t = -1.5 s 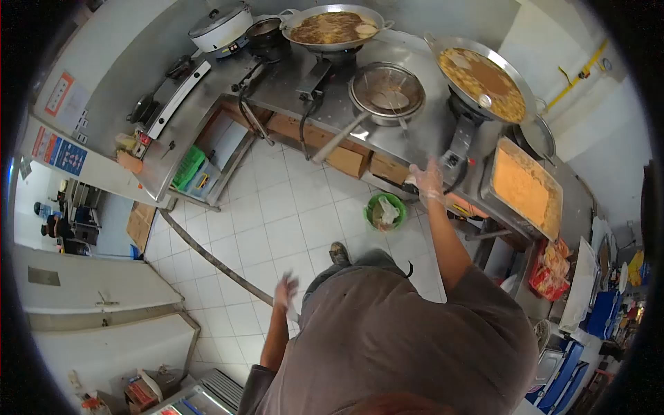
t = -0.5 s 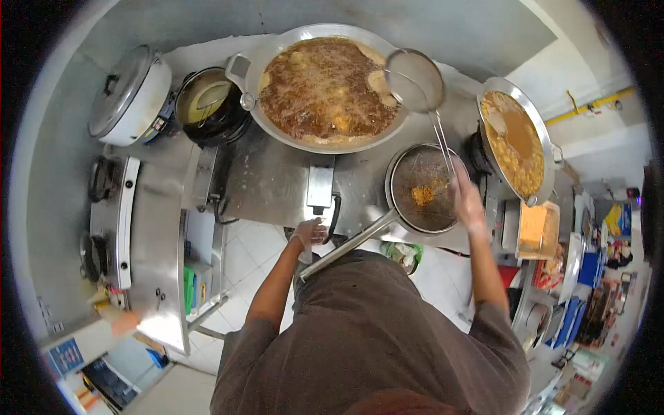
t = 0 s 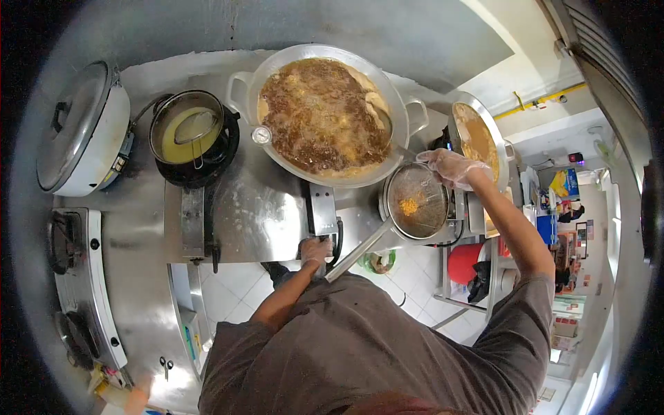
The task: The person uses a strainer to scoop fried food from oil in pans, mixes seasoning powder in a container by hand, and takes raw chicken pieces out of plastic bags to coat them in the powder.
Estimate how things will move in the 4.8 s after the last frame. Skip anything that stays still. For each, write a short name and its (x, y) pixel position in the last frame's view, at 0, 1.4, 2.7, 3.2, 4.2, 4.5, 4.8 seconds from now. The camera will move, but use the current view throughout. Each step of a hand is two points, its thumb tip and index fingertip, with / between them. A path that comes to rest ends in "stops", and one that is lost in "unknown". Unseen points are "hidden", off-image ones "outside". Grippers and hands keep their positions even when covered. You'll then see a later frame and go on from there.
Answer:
small wire-handled mesh skimmer: (380, 127) (360, 98) (424, 147) (455, 158) (505, 211) (536, 169) (522, 141)
left hand: (330, 239)/(326, 246) (233, 312)/(240, 313) (253, 301)/(257, 303) (307, 333)/(307, 331) (341, 340)/(336, 339) (355, 335)/(353, 334) (386, 304)/(383, 305)
right hand: (431, 165)/(418, 159) (394, 142)/(390, 135) (457, 204)/(449, 179) (443, 201)/(435, 190) (482, 246)/(480, 234) (523, 195)/(522, 184) (522, 160)/(519, 151)

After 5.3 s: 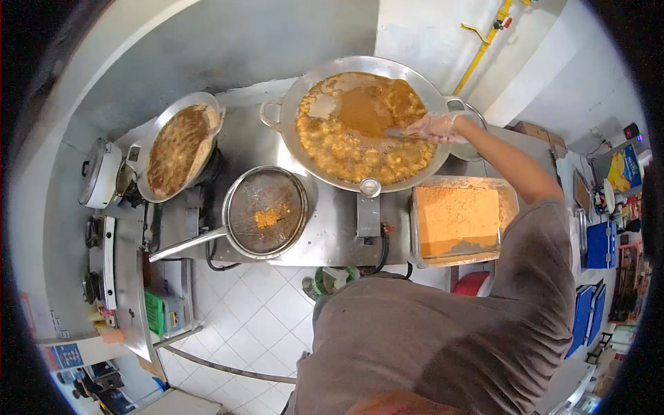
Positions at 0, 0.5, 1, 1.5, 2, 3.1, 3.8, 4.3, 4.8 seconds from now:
small wire-handled mesh skimmer: (365, 124) (331, 101) (340, 111) (331, 125) (255, 208) (278, 194) (246, 210) (258, 201) (250, 222)
large long-handled metal strainer: (265, 213) (265, 213) (265, 213) (265, 213) (265, 213) (272, 208) (250, 214) (241, 214) (231, 205)
left hand: (305, 345)/(307, 346) (275, 324)/(279, 323) (270, 323)/(275, 325) (254, 320)/(259, 322) (256, 331)/(261, 334) (201, 247)/(200, 238) (238, 306)/(234, 301) stops
right hand: (421, 134)/(409, 131) (397, 134)/(383, 122) (401, 166)/(395, 153) (388, 195)/(386, 177) (320, 257)/(303, 237) (328, 245)/(310, 228) (320, 246)/(298, 234) (325, 244)/(307, 232) (321, 253)/(304, 240)

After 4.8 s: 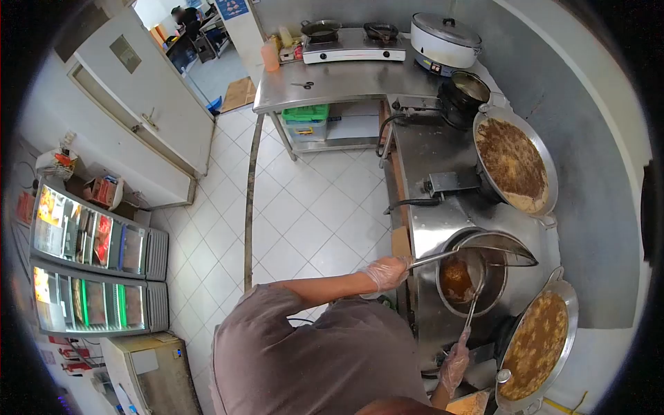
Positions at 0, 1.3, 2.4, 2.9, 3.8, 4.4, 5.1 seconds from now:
small wire-handled mesh skimmer: (476, 270) (474, 281) (473, 292) (474, 293) (544, 379) (549, 329) (555, 332)
large long-handled metal strainer: (489, 247) (475, 269) stops
left hand: (405, 272)/(405, 262) (408, 286)/(410, 287) (413, 292)/(413, 292) (412, 287)/(410, 289) (309, 271)/(306, 278) (321, 279)/(317, 285) (324, 269)/(325, 275)
right hand: (460, 349)/(471, 333) (435, 338)/(448, 325) (444, 351)/(438, 342) (436, 349)/(453, 343) (516, 410)/(514, 411) (529, 375)/(535, 362) (524, 388)/(534, 376)

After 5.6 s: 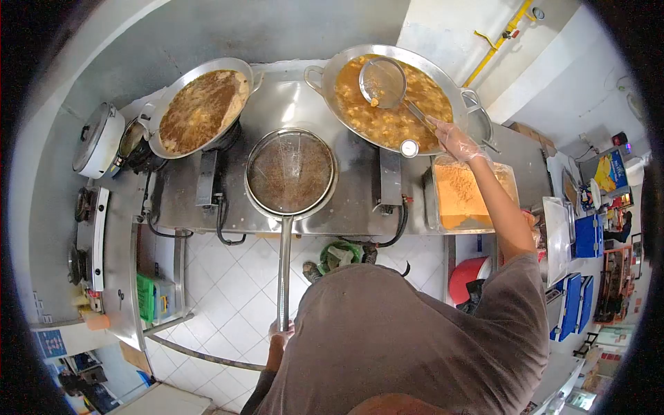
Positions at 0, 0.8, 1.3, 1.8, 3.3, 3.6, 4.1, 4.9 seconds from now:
small wire-handled mesh skimmer: (384, 84) (295, 156) (292, 181) (313, 183) stops
left hand: (280, 318)/(286, 320) (281, 321)/(275, 319) (274, 323)/(270, 320) (315, 308)/(316, 308) (472, 204)/(463, 200) (468, 219)/(464, 209) (462, 197)/(457, 194) (463, 191)/(461, 180)
right hand: (438, 132)/(429, 118) (354, 214)/(344, 191) (351, 235)/(337, 215) (420, 239)/(416, 224) (481, 202)/(479, 195) (486, 195)/(485, 189) (484, 193)/(480, 188) (482, 191)/(479, 182)

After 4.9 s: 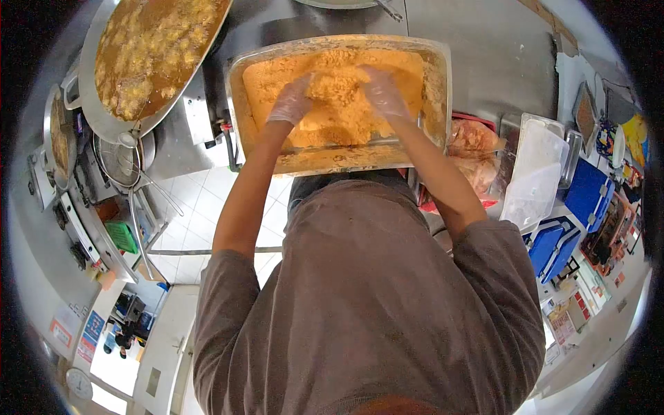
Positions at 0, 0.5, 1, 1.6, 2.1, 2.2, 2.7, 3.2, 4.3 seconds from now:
left hand: (312, 96)/(313, 75) (322, 94)/(315, 77) (290, 104)/(296, 79) (311, 88)/(302, 71) (290, 85)/(288, 64) (298, 90)/(292, 66) (300, 81)/(293, 75) (292, 103)/(293, 89) (289, 80)/(289, 66)
right hand: (365, 88)/(363, 70) (347, 95)/(355, 70) (382, 97)/(383, 73) (362, 79)/(373, 67) (384, 87)/(391, 69) (369, 89)/(379, 74) (378, 83)/(388, 82) (389, 98)/(384, 80) (391, 77)/(389, 68)

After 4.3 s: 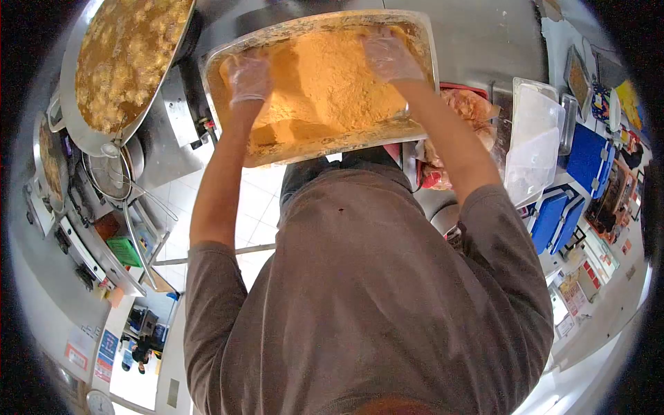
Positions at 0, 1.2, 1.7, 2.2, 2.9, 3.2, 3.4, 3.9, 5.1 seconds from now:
left hand: (266, 68)/(265, 55) (311, 107)/(312, 107) (294, 76)/(287, 63) (283, 103)/(281, 95) (307, 62)/(306, 57) (289, 98)/(285, 94) (315, 97)/(317, 88) (297, 81)/(293, 85) (317, 89)/(311, 89)
right hand: (372, 53)/(369, 43) (337, 102)/(346, 102) (347, 57)/(362, 56) (362, 87)/(363, 81) (329, 52)/(340, 45) (365, 73)/(372, 68) (342, 74)/(343, 75) (356, 77)/(356, 76) (334, 89)/(334, 85)

